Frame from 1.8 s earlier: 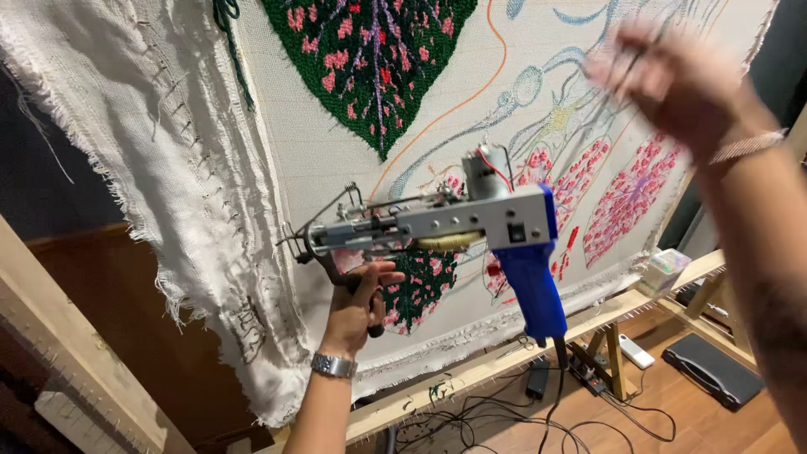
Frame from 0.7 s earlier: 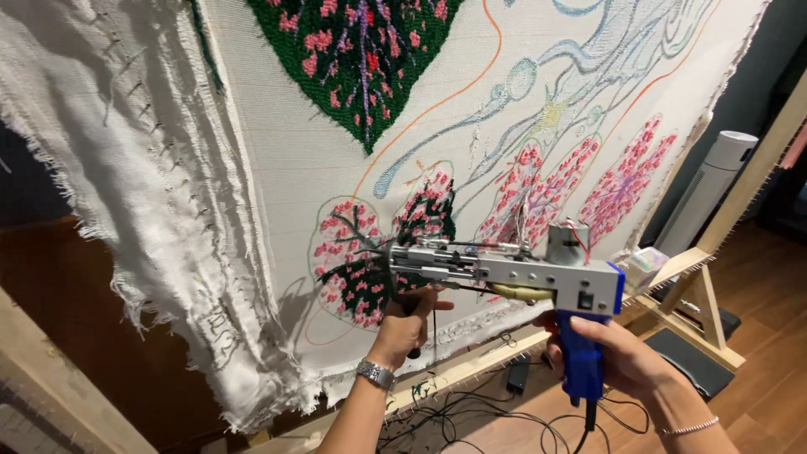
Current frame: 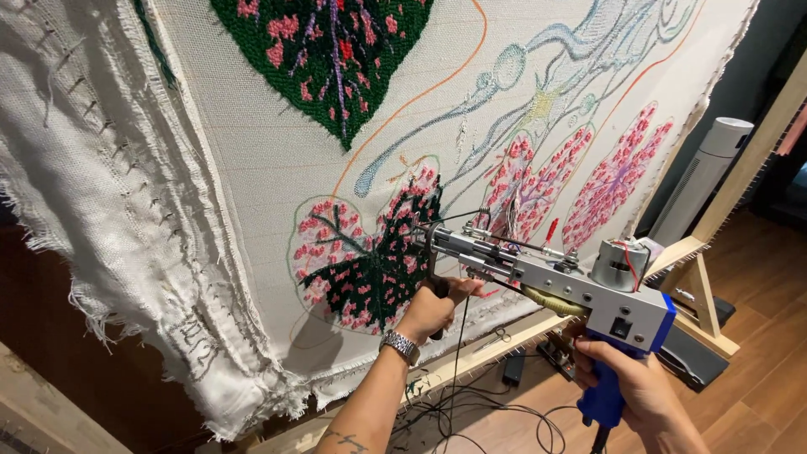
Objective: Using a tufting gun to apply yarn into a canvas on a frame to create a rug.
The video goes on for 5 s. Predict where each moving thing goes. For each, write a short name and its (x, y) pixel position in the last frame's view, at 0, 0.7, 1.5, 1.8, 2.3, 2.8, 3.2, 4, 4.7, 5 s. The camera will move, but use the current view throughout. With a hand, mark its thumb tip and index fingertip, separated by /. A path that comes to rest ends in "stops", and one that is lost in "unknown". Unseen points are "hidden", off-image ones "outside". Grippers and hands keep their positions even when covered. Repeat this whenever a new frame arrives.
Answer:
silver tufting gun with blue handle: (570, 290) (536, 269) (494, 265) (492, 262) (502, 260) (510, 255) (553, 266) (561, 277) (519, 263) (503, 262)
left hand: (465, 290)/(478, 287) (454, 260)/(456, 272) (436, 250)/(437, 258) (428, 244)/(431, 246) (439, 244)/(438, 244) (443, 239)/(441, 236) (471, 258)/(476, 258) (486, 286)/(484, 286) (464, 261)/(465, 264) (452, 253)/(451, 256)
right hand: (582, 342)/(578, 344) (547, 322)/(539, 317) (498, 317)/(496, 309) (498, 316)/(497, 308) (509, 312)/(504, 303) (515, 309)/(509, 301) (564, 328)/(555, 314) (582, 341)/(576, 337) (533, 318)/(527, 308) (515, 317)/(511, 310)

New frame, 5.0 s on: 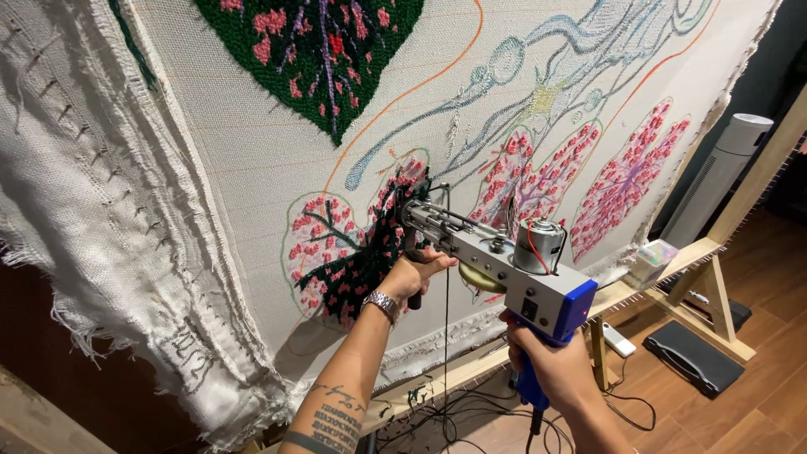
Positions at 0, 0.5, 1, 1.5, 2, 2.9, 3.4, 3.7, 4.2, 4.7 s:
silver tufting gun with blue handle: (502, 270) (505, 266) (510, 262) (558, 276) (578, 282) (519, 273) (498, 269) (500, 270) (506, 267) (522, 266)
left hand: (451, 259)/(449, 262) (446, 254)/(450, 254) (446, 247)/(449, 253) (474, 268)/(484, 271) (492, 286)/(497, 284) (461, 266)/(464, 272) (445, 253)/(449, 260) (445, 253)/(447, 255) (447, 247)/(451, 251) (455, 255)/(457, 255)
right hand: (513, 328)/(509, 320) (512, 325)/(507, 316) (517, 322)/(509, 311) (579, 346)/(565, 326) (603, 354)/(584, 336) (536, 335)/(528, 321) (509, 329)/(501, 318) (511, 330)/(505, 318) (517, 327)/(510, 316) (534, 331)/(522, 310)

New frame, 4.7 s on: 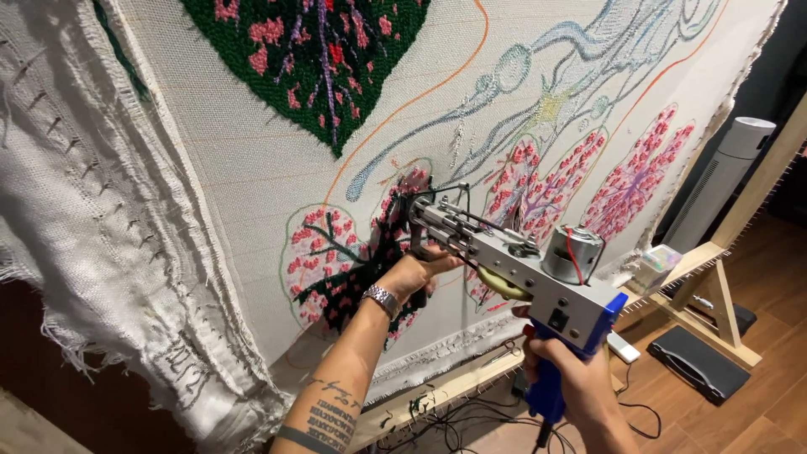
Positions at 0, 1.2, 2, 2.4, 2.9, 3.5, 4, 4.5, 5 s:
silver tufting gun with blue handle: (523, 275) (553, 283) (535, 282) (499, 277) (503, 276) (513, 274) (519, 275) (582, 287) (605, 299)
left hand: (455, 262)/(458, 263) (480, 295)/(483, 299) (473, 279)/(477, 285) (448, 261)/(449, 268) (448, 258)/(445, 262) (449, 249)/(451, 257) (453, 245)/(457, 252) (494, 279)/(503, 278) (505, 296)/(510, 295)
right hand: (536, 342)/(524, 320) (581, 356)/(570, 345) (559, 350)/(541, 329) (515, 341)/(515, 339) (518, 341)/(511, 330) (524, 339)/(514, 328) (532, 337)/(520, 321) (606, 360)/(583, 337) (634, 373)/(606, 350)

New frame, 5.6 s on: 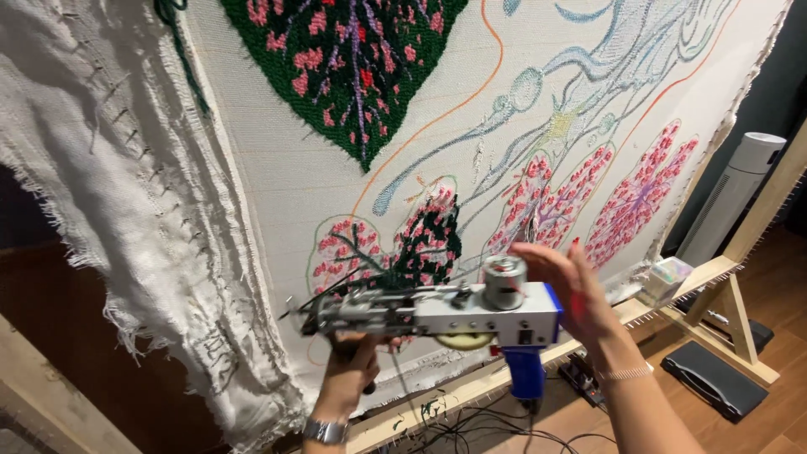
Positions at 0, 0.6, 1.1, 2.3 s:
silver tufting gun with blue handle: (470, 315) (367, 359) (399, 350) (572, 355)
left hand: (381, 338)/(395, 339) (294, 391)/(313, 391) unknown
right hand: (585, 251)/(514, 255) (447, 268)/(443, 249) (462, 394)/(455, 375) (605, 402)/(594, 398)

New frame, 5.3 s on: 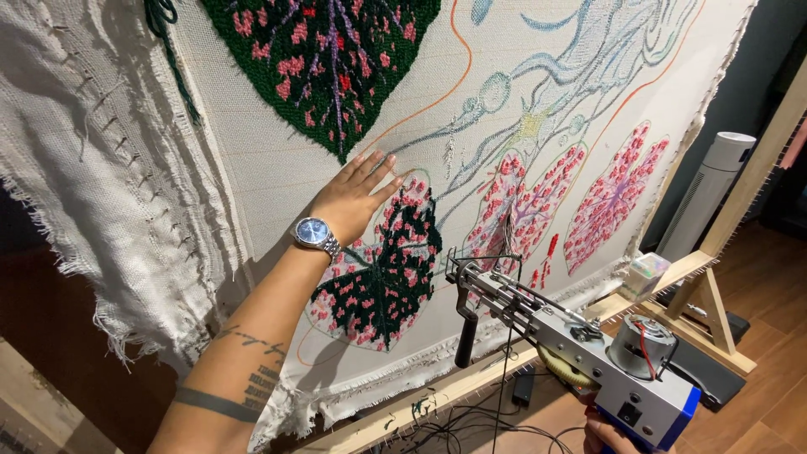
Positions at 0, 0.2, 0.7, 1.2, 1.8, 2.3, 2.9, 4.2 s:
silver tufting gun with blue handle: hidden hidden hidden (570, 329) (542, 288) (539, 286) (535, 273) (517, 262)
left hand: (366, 199)/(400, 177) (369, 198)/(400, 177) (359, 200)/(399, 176) (400, 251)/(396, 235) (473, 282)/(475, 281) (472, 283)/(474, 280) (471, 274)/(474, 272) (455, 263)/(460, 262)

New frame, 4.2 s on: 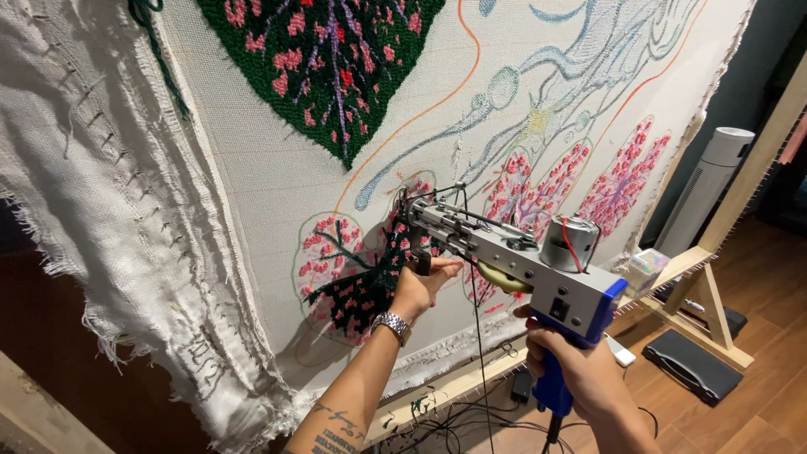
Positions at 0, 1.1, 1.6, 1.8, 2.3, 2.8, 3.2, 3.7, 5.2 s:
silver tufting gun with blue handle: (522, 267) (505, 251) (531, 262) (553, 271) (585, 285) (561, 275) (536, 257) (503, 248) (575, 270)
left hand: (456, 267)/(461, 265) (448, 240)/(448, 249) (465, 258)/(474, 256) (475, 271)/(484, 265) (493, 286)/(496, 289) (483, 294)/(482, 298) (467, 276)/(466, 279) (451, 254)/(453, 255) (491, 272)/(502, 266)
right hand: (533, 330)/(521, 318) (510, 310)/(502, 304) (547, 326)/(543, 318) (562, 331)/(552, 316) (601, 349)/(589, 338) (579, 339)/(561, 323) (553, 321)/(541, 308) (514, 310)/(503, 303) (595, 333)/(577, 311)

